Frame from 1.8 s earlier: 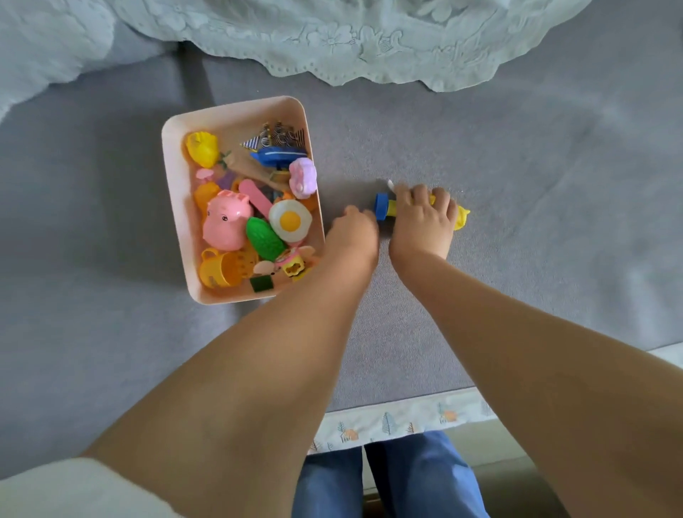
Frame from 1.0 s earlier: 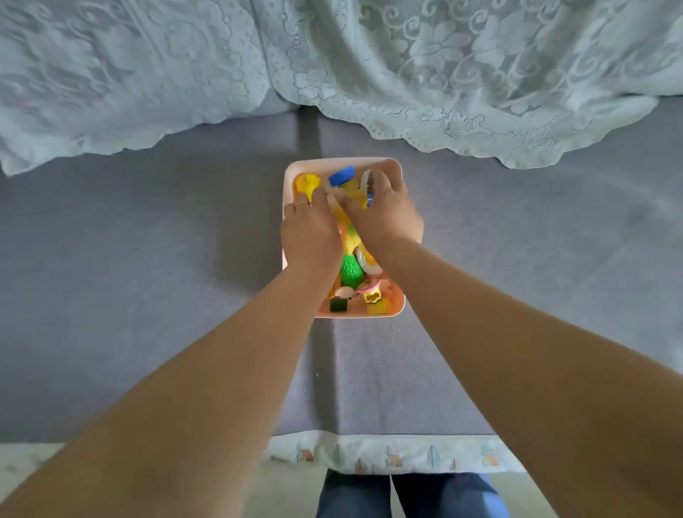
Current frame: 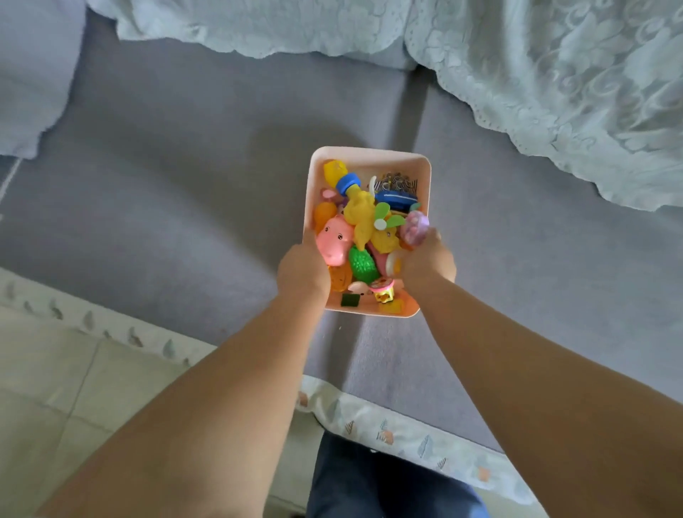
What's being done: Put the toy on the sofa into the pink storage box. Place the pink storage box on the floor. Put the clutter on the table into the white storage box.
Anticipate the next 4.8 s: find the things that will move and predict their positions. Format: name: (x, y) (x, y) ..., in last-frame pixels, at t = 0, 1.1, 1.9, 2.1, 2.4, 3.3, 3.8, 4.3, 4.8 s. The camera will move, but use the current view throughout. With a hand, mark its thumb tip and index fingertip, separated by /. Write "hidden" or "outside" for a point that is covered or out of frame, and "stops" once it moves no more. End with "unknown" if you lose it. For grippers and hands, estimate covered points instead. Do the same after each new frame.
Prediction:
pink storage box: (367, 232) outside outside outside outside outside outside outside hidden
left hand: (313, 246)/(309, 222) outside outside outside outside outside outside outside outside
right hand: (416, 251)/(421, 240) outside/(70, 510) outside outside outside outside outside outside outside

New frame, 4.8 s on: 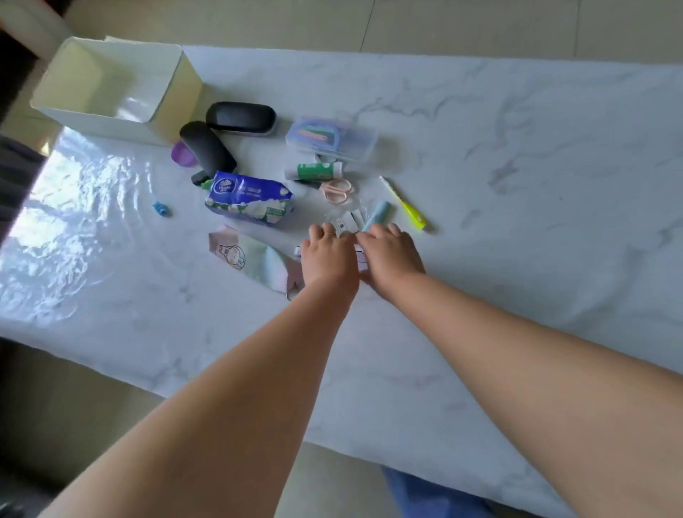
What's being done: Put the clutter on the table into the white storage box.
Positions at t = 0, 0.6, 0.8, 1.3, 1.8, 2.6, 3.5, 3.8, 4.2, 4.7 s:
white storage box: (120, 92) (120, 92) (120, 92) (111, 85) (106, 90) (95, 147) stops
lavender folding stand: (359, 257) (331, 159) (279, 110) (147, 64) (157, 83) (129, 96) (144, 112) (135, 107) (128, 106) (128, 106)
black and lavender glasses case with star: (241, 117) (241, 117) (241, 117) (241, 117) (241, 117) (241, 117) (241, 117) (241, 117) (233, 114) (177, 65)
left hand: (345, 258)/(347, 237) (315, 154)/(321, 142) (260, 112)/(272, 86) (147, 117)/(137, 125) (134, 120)/(144, 129) (136, 104)/(150, 108) (119, 132)/(130, 119) (111, 107)/(123, 95) (177, 122)/(197, 100) (169, 111)/(179, 55)
right hand: (363, 262)/(358, 236) (338, 171)/(342, 153) (290, 126)/(296, 107) (141, 70)/(163, 70) (151, 82)/(160, 74) (117, 86)/(126, 81) (147, 107)/(150, 111) (156, 89)/(148, 84) (244, 133)/(248, 99) (185, 89)/(211, 80)

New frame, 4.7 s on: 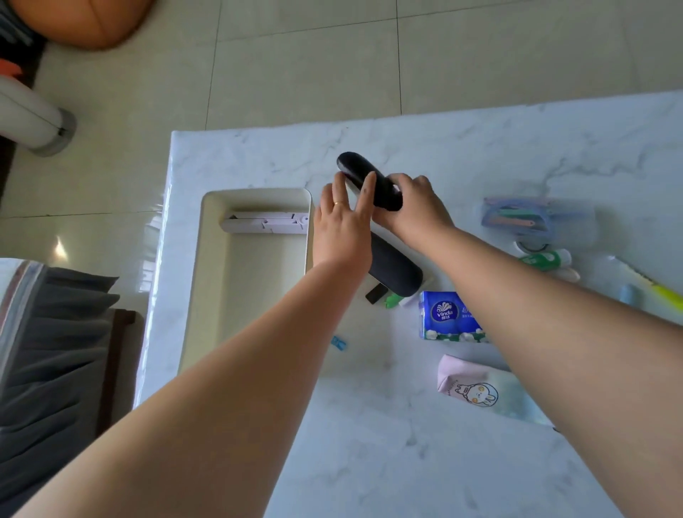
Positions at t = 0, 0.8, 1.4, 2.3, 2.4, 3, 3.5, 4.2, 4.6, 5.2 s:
black and lavender glasses case with star: (370, 182) (270, 258) (258, 253) stops
black and grey glasses case with writing: (391, 264) (391, 264) (364, 249) (342, 233) (322, 232) (250, 297) (264, 296) (253, 295) stops
blue tissue pack: (454, 317) (454, 317) (454, 317) (454, 317) (454, 317) (454, 317) (454, 317) (454, 317) (473, 322) (423, 314)
left hand: (350, 233)/(366, 167) (256, 264)/(260, 236) (306, 250)/(302, 217) (309, 279)/(304, 211) (300, 286)/(294, 212) (223, 317)/(227, 279) (235, 310)/(249, 277) (379, 322)/(367, 264) (453, 351)/(450, 277) (388, 328)/(392, 278)
right hand: (372, 204)/(387, 182) (279, 228)/(274, 229) (361, 258)/(365, 228) (340, 254)/(351, 223) (321, 250)/(325, 229) (227, 312)/(236, 269) (283, 294)/(273, 275) (390, 298)/(388, 259) (492, 337)/(500, 281) (452, 329)/(452, 286)

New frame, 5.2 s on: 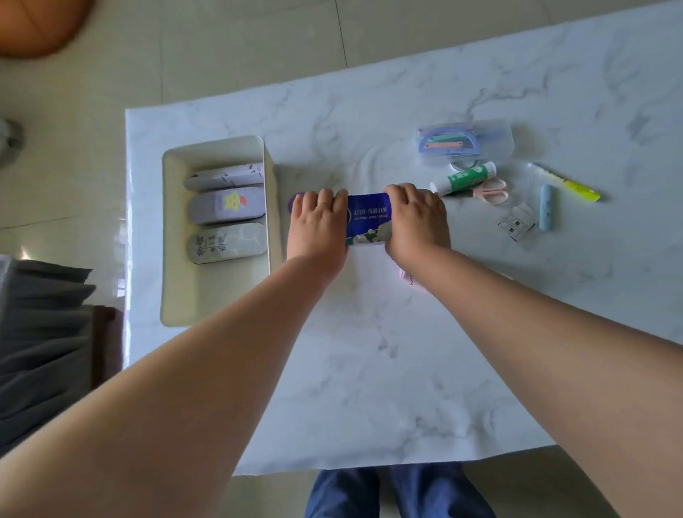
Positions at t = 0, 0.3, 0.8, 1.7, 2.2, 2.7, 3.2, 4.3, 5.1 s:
blue tissue pack: (368, 219) (260, 235) (229, 283) (223, 284) stops
pastel cartoon pencil pouch: (410, 278) (410, 278) (410, 278) (410, 278) (457, 282) (426, 270) (266, 243) (213, 239) (217, 227)
left hand: (342, 241)/(339, 195) (226, 258)/(226, 204) (210, 302)/(211, 256) (393, 301)/(387, 231) (432, 305)/(441, 241) (391, 279)/(403, 238) (232, 262)/(240, 217) (223, 253)/(208, 204) (425, 169)/(419, 120)
right hand: (397, 233)/(392, 196) (273, 254)/(275, 207) (244, 293)/(239, 259) (401, 276)/(413, 220) (467, 304)/(479, 250) (449, 289)/(449, 252) (308, 254)/(297, 213) (216, 258)/(225, 197) (468, 164)/(470, 127)

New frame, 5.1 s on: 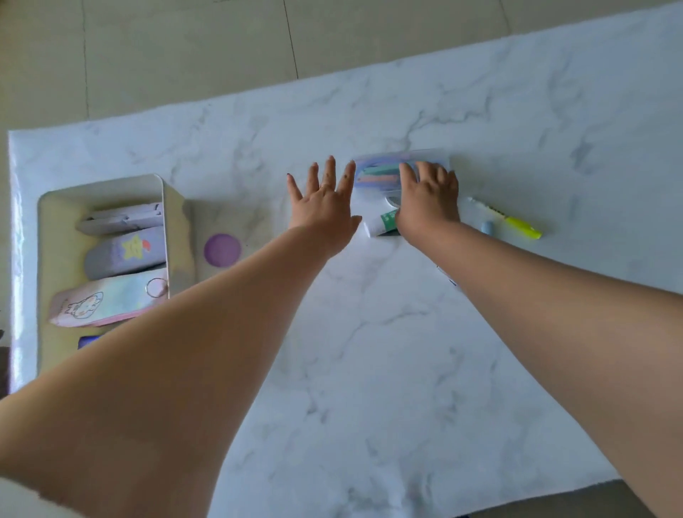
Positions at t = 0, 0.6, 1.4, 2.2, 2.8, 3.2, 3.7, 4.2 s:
clear plastic stationery case: (397, 171) (388, 179) (134, 215) (106, 243) (117, 242) stops
green and white glue stick: (385, 222) (385, 222) (385, 222) (385, 222) (394, 218) (381, 215) (169, 228) (95, 279)
left hand: (358, 212)/(347, 157) (373, 198)/(366, 159) (101, 249)/(81, 193) (129, 214)/(134, 181) (378, 228)/(370, 200) (349, 218)/(359, 205) (147, 243)/(154, 215) (88, 283)/(94, 251)
right hand: (405, 204)/(407, 161) (396, 195)/(403, 143) (129, 237)/(127, 185) (182, 210)/(171, 183) (419, 217)/(411, 194) (398, 219)/(393, 200) (199, 227)/(197, 206) (132, 271)/(132, 251)

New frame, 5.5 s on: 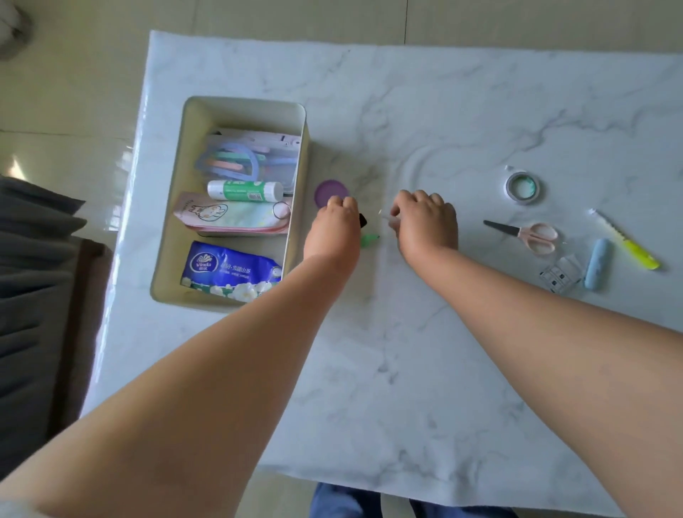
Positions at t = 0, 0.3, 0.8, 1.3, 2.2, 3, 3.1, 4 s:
small black eraser: (361, 220) (291, 176) (268, 172) (247, 168) stops
small white stick: (388, 216) (318, 165) (273, 165) stops
round purple lid: (331, 193) (331, 193) hidden hidden (329, 155) (261, 123) stops
left hand: (347, 225)/(347, 212) (272, 180)/(274, 169) (237, 161)/(241, 146) (325, 177)/(335, 158) (336, 178)/(347, 162) (248, 168)/(252, 148) (263, 175)/(267, 153) (381, 274)/(387, 260)
right hand: (403, 215)/(400, 208) (328, 163)/(325, 155) (286, 140)/(290, 129) (373, 186)/(368, 176) (360, 192)/(364, 183) (292, 171)/(291, 148) (304, 177)/(302, 155) (478, 249)/(471, 231)

